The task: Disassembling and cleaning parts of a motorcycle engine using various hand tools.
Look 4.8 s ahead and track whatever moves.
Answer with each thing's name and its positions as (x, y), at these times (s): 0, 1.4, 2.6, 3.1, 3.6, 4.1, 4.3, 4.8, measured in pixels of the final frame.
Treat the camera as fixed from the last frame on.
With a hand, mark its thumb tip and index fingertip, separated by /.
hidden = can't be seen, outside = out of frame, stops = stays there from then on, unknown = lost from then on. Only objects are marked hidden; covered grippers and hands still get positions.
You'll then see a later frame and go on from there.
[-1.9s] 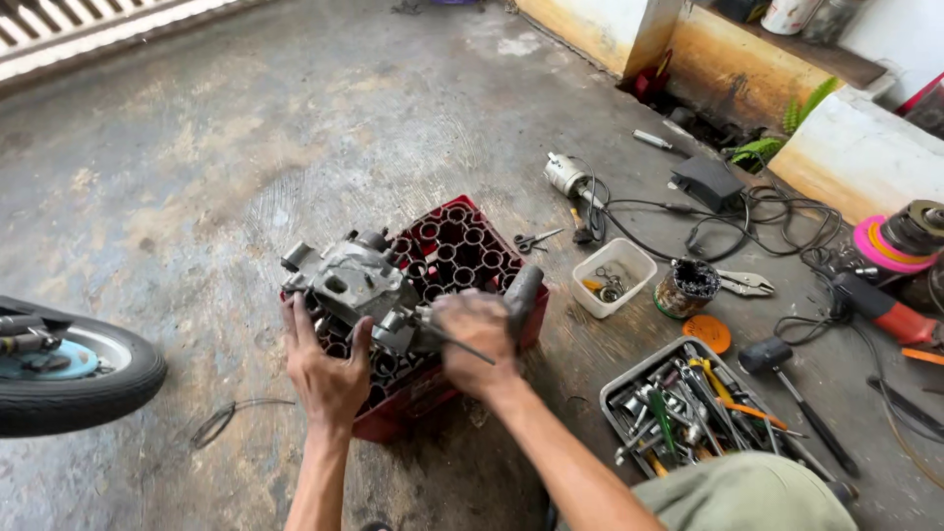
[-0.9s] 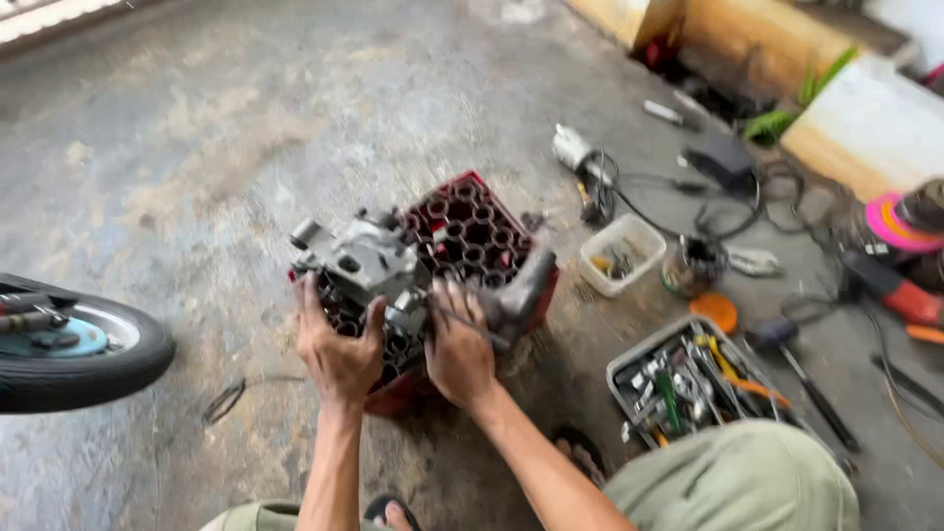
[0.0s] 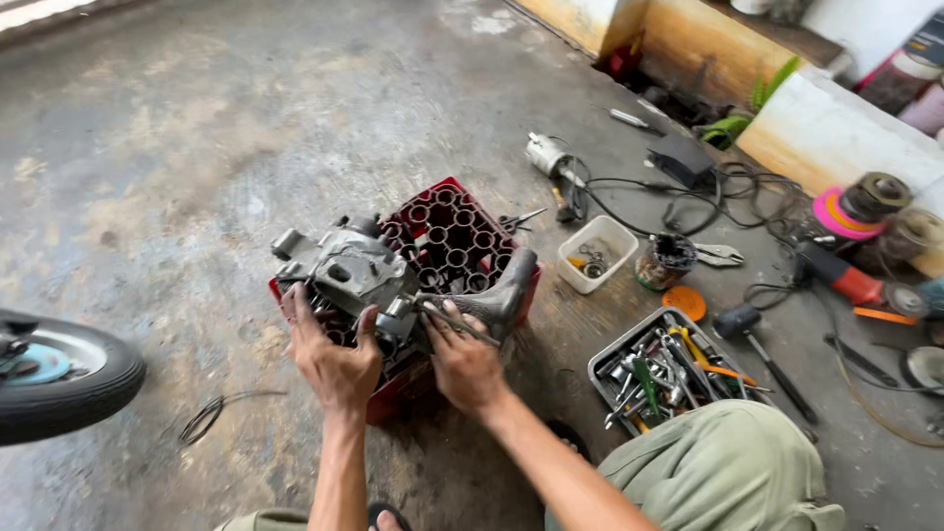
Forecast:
dark grey scouring pad: (454, 311) (520, 286) (463, 302) (522, 282) (508, 342) (444, 331) (444, 326) (484, 387)
left hand: (382, 310)/(298, 285) (382, 318)/(302, 290) (380, 319)/(302, 289) (371, 312)/(300, 287) (381, 306)/(301, 282) (372, 329)/(310, 281) (370, 330)/(313, 280) (378, 332)/(310, 274)
right hand: (452, 344)/(444, 308) (544, 302)/(514, 292) (466, 337)/(442, 308) (532, 296)/(520, 275) (525, 363)/(491, 342) (443, 359)/(438, 323) (435, 361)/(423, 331) (497, 379)/(486, 370)

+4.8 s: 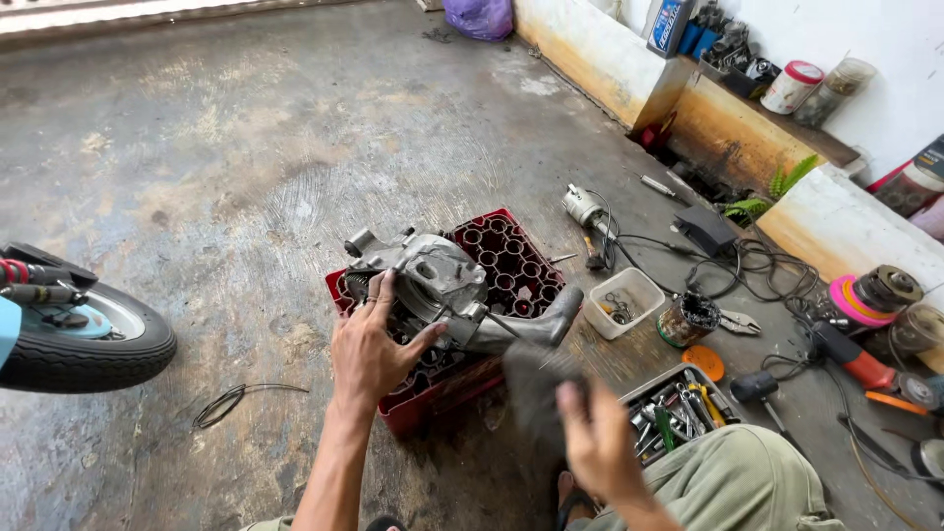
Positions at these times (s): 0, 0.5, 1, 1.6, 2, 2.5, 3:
dark grey scouring pad: (540, 389) (475, 297) (470, 310) (471, 302) (471, 316) (528, 279) (551, 249)
right hand: (556, 381)/(541, 374) (496, 297)/(472, 299) (487, 307)/(468, 290) (488, 313)/(472, 297) (498, 315)/(476, 302) (536, 293)/(526, 282) (568, 268)/(551, 262)

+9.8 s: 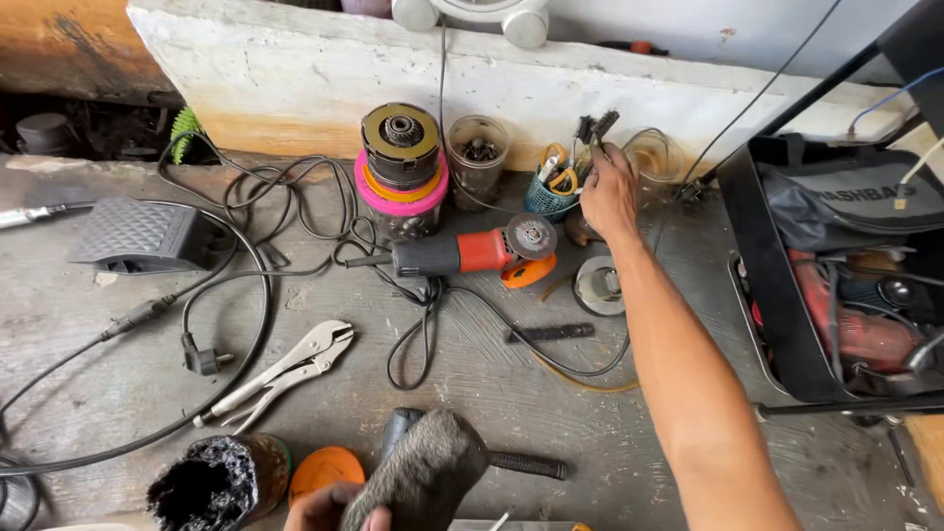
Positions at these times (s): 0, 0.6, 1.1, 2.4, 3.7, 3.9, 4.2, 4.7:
right hand: (595, 175)/(589, 148) outside unknown

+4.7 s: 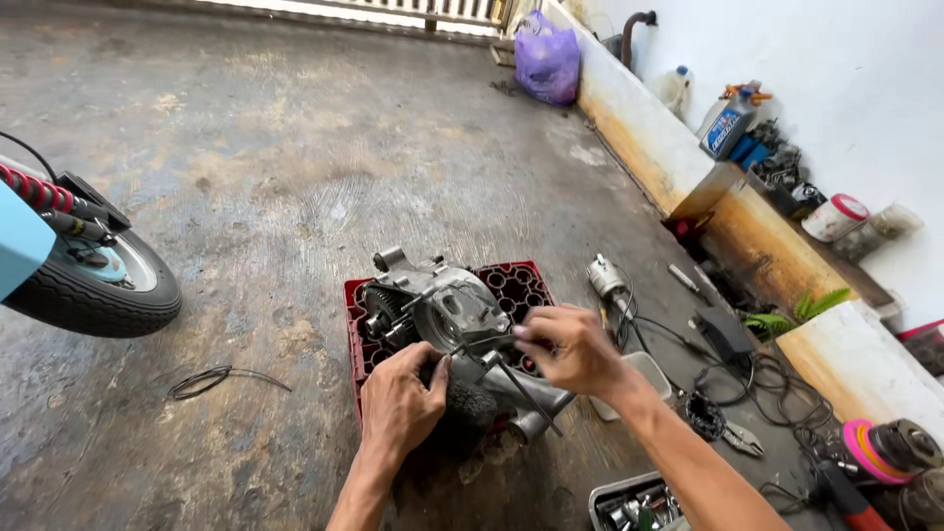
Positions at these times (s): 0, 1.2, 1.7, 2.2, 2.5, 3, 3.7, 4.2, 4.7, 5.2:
dark grey scouring pad: (466, 407) (454, 412) (371, 409) (387, 391) (393, 398) (360, 401) stops
left hand: (448, 362)/(441, 368) (450, 365)/(440, 368) (362, 362)/(353, 384) (371, 377)/(351, 356) (379, 364)/(356, 348) (453, 354)/(448, 353) (441, 356)/(444, 360) (445, 357)/(443, 362) (441, 356)/(436, 362) (428, 363)/(424, 365)

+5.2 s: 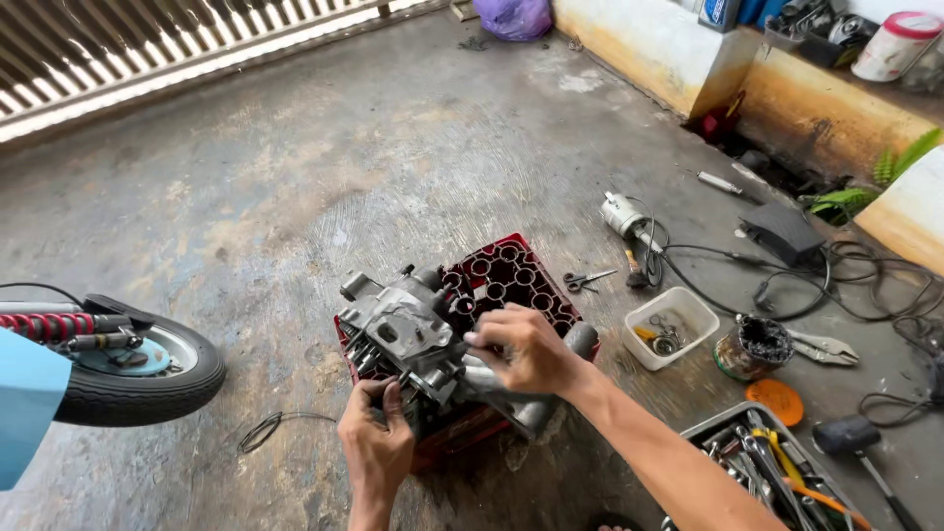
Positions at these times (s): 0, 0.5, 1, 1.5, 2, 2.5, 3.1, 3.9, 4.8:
small black wire brush: (457, 345) (471, 353) (478, 349) (475, 352) (482, 353) (485, 350) (463, 357) (471, 353) (472, 357)
right hand: (475, 349)/(482, 353) (491, 360)/(497, 355) (491, 358)/(498, 351) (487, 359)/(496, 353) (491, 364)/(498, 361) (495, 359)/(501, 357) (487, 360)/(490, 360) stops

